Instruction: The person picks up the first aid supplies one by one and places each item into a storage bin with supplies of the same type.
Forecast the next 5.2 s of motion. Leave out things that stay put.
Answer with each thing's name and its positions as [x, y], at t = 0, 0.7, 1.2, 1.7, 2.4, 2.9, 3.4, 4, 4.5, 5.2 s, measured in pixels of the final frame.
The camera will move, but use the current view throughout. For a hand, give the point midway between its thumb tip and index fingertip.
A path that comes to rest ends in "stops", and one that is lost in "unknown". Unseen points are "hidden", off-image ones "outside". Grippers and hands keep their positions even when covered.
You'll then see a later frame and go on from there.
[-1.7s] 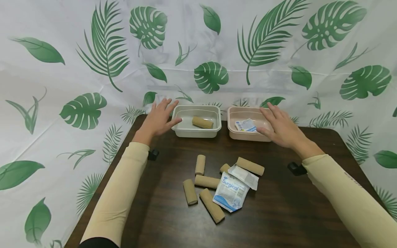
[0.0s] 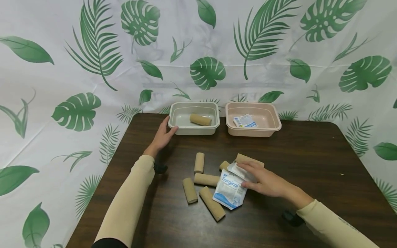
small white gauze packet: [243, 173] [241, 172] [246, 170] [249, 153] [267, 116] [265, 114] [260, 116] [253, 118] stops
right hand: [241, 173] [243, 175] [250, 168] [256, 151] [276, 116] [272, 113] [267, 114] [259, 122] [252, 137] [230, 190]

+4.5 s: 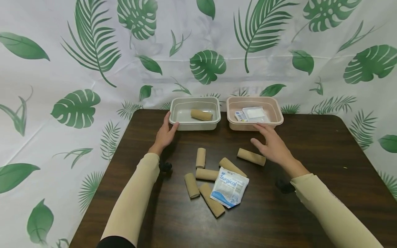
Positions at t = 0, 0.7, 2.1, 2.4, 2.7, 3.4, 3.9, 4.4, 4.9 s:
blue and white Surgical packet: [230, 187] [228, 188] [226, 184] [226, 178] [230, 165] [242, 127] [247, 113] [245, 112] [245, 115]
right hand: [254, 132] [232, 186] [229, 189] [230, 183] [234, 169] [244, 130] [249, 114] [246, 113] [245, 119]

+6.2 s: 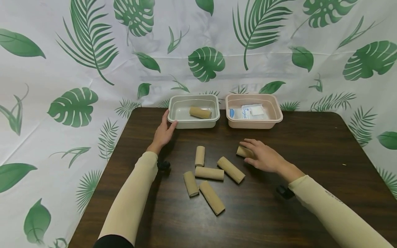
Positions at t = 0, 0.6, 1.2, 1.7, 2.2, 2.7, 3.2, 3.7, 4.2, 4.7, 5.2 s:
tan bandage roll: [249, 154] [249, 154] [249, 154] [249, 154] [238, 147] [213, 123] [201, 113] stops
right hand: [244, 151] [248, 152] [249, 153] [251, 153] [239, 145] [215, 123] [204, 115] [207, 116] [213, 122] [222, 143] [230, 165]

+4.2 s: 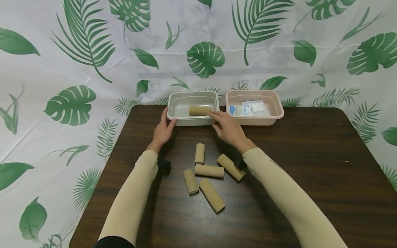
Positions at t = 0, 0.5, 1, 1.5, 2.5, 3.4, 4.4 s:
tan bandage roll: [231, 167] [231, 167] [231, 167] [231, 168] [231, 168] [222, 145] [191, 105]
right hand: [212, 119] [221, 141] [230, 163] [232, 168] [233, 168] [225, 144] [195, 105]

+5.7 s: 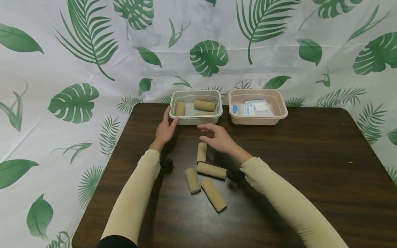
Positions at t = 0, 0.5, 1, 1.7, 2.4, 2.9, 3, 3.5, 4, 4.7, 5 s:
tan bandage roll: [213, 195] [213, 195] [213, 195] [212, 196] [216, 198] [219, 183] [220, 177] [217, 153] [209, 128] [203, 99] [196, 109]
right hand: [201, 132] [214, 160] [214, 189] [212, 196] [216, 197] [220, 182] [221, 177] [219, 152] [211, 127] [207, 102] [204, 108]

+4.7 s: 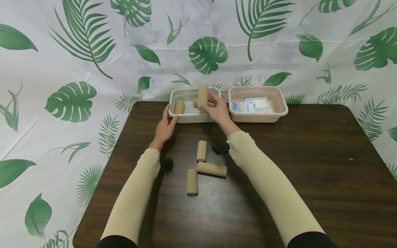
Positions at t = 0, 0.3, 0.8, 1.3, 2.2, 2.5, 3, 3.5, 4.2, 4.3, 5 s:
tan bandage roll: [203, 97] [195, 107] stops
tan bandage roll: [212, 169] [212, 169] [212, 169] [212, 169] [212, 169] [212, 170] [214, 171] [214, 138] [219, 97] [214, 100] [213, 102]
right hand: [206, 100] [203, 106] [206, 113] [210, 145] [215, 169] [215, 170] [217, 170] [219, 138] [223, 99] [221, 101] [222, 110]

